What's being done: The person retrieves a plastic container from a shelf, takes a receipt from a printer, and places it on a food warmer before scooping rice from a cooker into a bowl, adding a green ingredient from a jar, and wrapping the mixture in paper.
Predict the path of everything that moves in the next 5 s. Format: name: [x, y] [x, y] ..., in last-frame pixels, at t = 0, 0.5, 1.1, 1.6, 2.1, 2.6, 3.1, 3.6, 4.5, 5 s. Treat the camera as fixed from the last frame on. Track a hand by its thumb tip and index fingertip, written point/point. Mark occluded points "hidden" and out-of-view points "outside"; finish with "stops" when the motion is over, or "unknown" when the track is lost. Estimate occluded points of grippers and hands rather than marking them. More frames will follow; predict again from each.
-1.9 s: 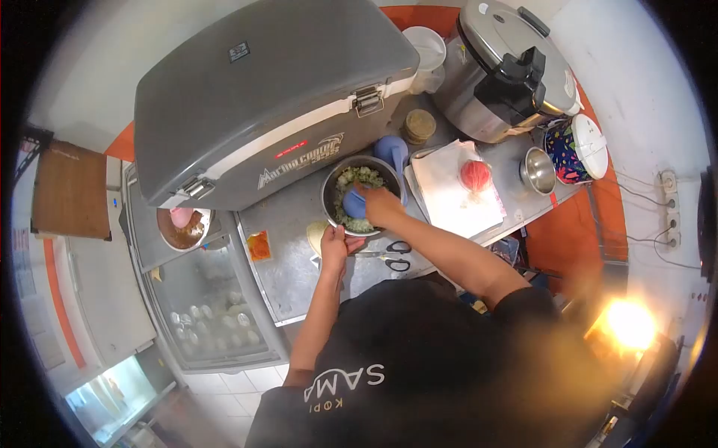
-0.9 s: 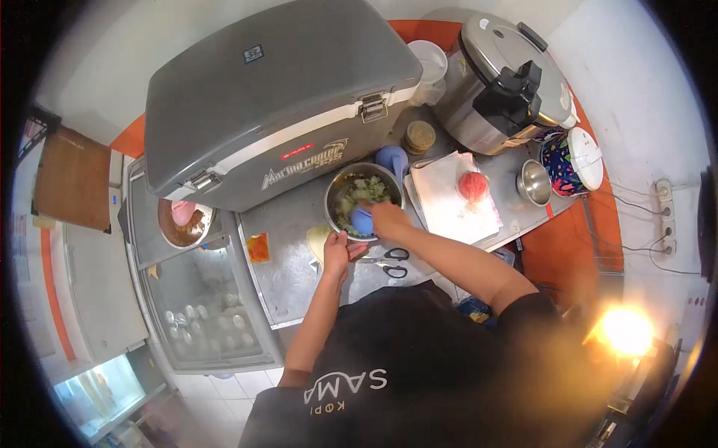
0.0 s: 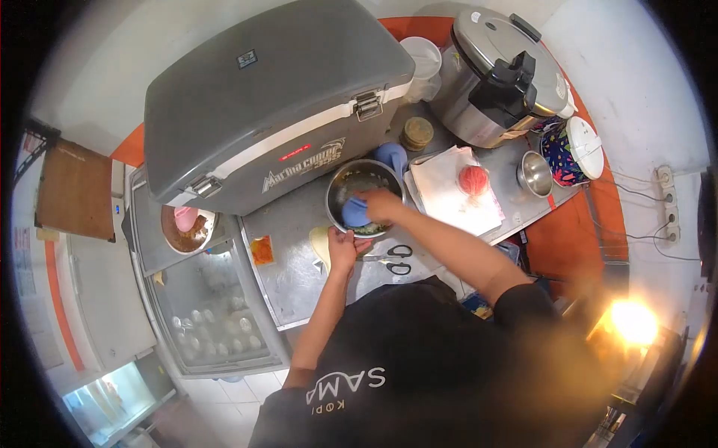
blue plastic scoop: [357, 212] [377, 212] [358, 206] [370, 211] [376, 183] [377, 189] [381, 198] [358, 191] [372, 193] [367, 206]
green seasoned rice portion: [365, 226] [356, 198] [356, 188] [364, 224] [364, 213] [366, 212] [362, 211] [363, 216] [360, 211] [353, 207]
left hand: [351, 230]/[346, 226] [350, 228]/[345, 224] [354, 229]/[349, 223] [352, 230]/[348, 225] [369, 233]/[364, 229] [368, 232]/[364, 226] [370, 228]/[365, 221] [369, 230]/[362, 221] [363, 231]/[358, 223] [364, 231]/[358, 226]
right hand: [370, 211]/[353, 189] [385, 210]/[375, 196] [375, 206]/[364, 187] [385, 213]/[365, 193] [379, 197]/[388, 176] [389, 198]/[386, 171] [392, 203]/[398, 191] [374, 203]/[373, 190] [385, 195]/[381, 178] [380, 203]/[364, 185]

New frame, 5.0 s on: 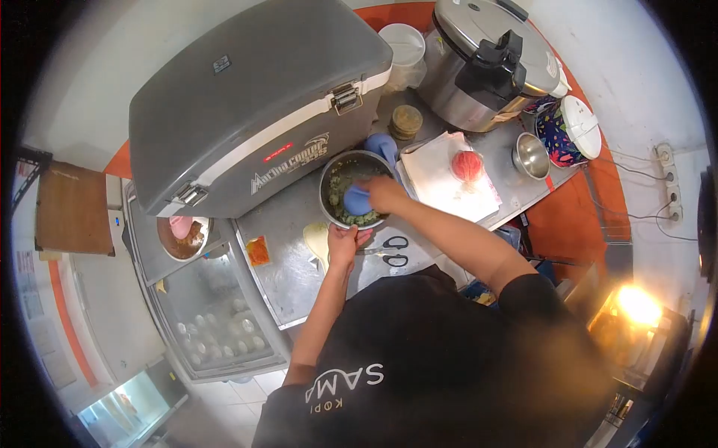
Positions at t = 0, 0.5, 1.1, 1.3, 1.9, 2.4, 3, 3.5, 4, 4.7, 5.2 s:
blue plastic scoop: [358, 199] [359, 201] [352, 178] [349, 211] [352, 193] [376, 196] [380, 182] [357, 205] [373, 205] [373, 209] [346, 196]
green seasoned rice portion: [344, 202] [347, 194] [353, 207] [354, 209] [355, 216] [358, 212] [358, 208] [369, 220] [353, 213] [352, 212] [354, 217]
right hand: [371, 195]/[354, 179] [374, 199]/[357, 183] [366, 191]/[359, 168] [365, 206]/[348, 185] [368, 199]/[362, 176] [390, 198]/[386, 174] [392, 195]/[392, 177] [376, 202]/[359, 185] [390, 203]/[381, 183] [381, 217]/[380, 208] [363, 204]/[360, 186]

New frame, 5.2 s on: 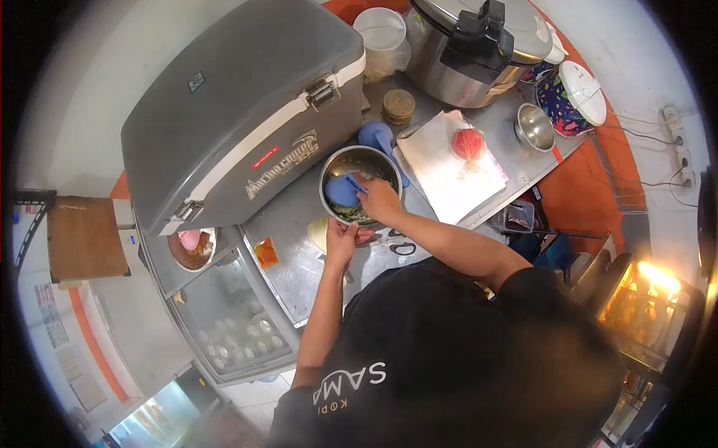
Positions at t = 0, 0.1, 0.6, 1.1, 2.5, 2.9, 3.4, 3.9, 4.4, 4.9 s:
blue plastic scoop: [343, 190] [346, 200] [363, 185] [381, 184] [358, 195] [437, 178] [523, 169] [487, 162] [455, 164] [444, 144]
red ball in clear plastic: [468, 143] [468, 143] [468, 143] [468, 143] [468, 143] [468, 143] [476, 137] [508, 138] stops
green seasoned rice portion: [353, 211] [358, 218] [363, 207] [368, 202] [348, 189] [441, 163] [531, 150] [496, 140] [492, 139] [488, 138]
left hand: [356, 222]/[351, 215] [352, 221]/[349, 215] [354, 224]/[350, 220] [355, 224]/[352, 223] [343, 233]/[337, 231] [378, 216]/[372, 211] [490, 151]/[476, 118] [441, 173]/[434, 149] [442, 184]/[430, 153] [429, 155]/[424, 136]
right hand: [361, 196]/[357, 178] [364, 202]/[352, 183] [380, 191]/[366, 171] [397, 187]/[393, 170] [373, 197]/[367, 203] [452, 184]/[446, 189] [533, 176]/[526, 180] [503, 161]/[497, 159] [482, 179]/[468, 158] [472, 161]/[468, 133]

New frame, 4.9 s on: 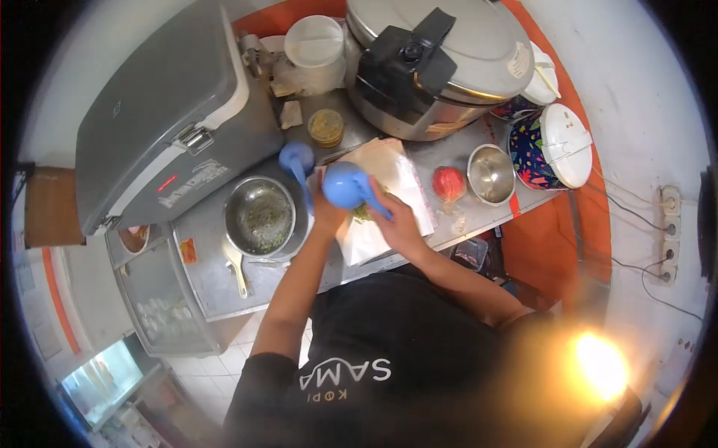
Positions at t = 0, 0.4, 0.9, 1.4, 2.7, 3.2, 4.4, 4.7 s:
blue plastic scoop: [349, 186] [253, 218] [259, 218] stops
white wrapping paper sheet: [377, 199] [377, 196] [375, 203] [377, 202] [374, 214] [379, 208] [372, 207] [370, 202]
left hand: [342, 190]/[340, 168] [353, 185]/[350, 163] [362, 186]/[362, 177] [363, 186]/[364, 177] [350, 221]/[356, 222] [366, 215]/[364, 211] [351, 224]/[353, 213] [350, 207]/[352, 206]
right hand: [370, 214]/[369, 182] [279, 222]/[263, 205] [383, 176]/[371, 166] [401, 180]/[397, 180] [387, 232]/[379, 207] [391, 201]/[392, 198] [399, 207]/[391, 197] [388, 183]/[385, 178]

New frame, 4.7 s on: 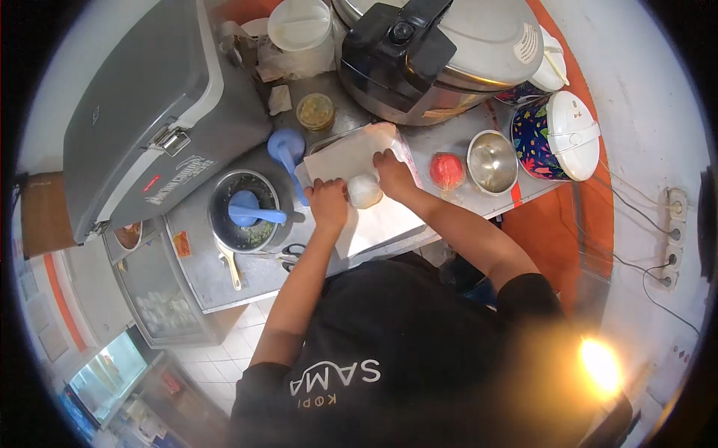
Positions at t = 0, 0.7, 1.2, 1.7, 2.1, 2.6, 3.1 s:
red ball in clear plastic: [447, 170] [447, 170] [447, 170] [447, 170] [457, 173] [364, 191] [374, 253]
white wrapping paper sheet: [363, 190] [363, 201] [357, 222] [433, 220] [471, 256] [456, 243] [379, 356]
left hand: [341, 197]/[344, 195] [354, 221]/[352, 204] [350, 238]/[346, 225] [382, 226]/[383, 214] [454, 185]/[458, 158] [369, 205]/[357, 168] [351, 321]/[362, 312]
right hand: [382, 171]/[379, 166] [353, 209]/[373, 189] [348, 227]/[351, 205] [429, 211]/[435, 196] [471, 250]/[477, 240] [453, 237]/[461, 225] [377, 353]/[391, 345]

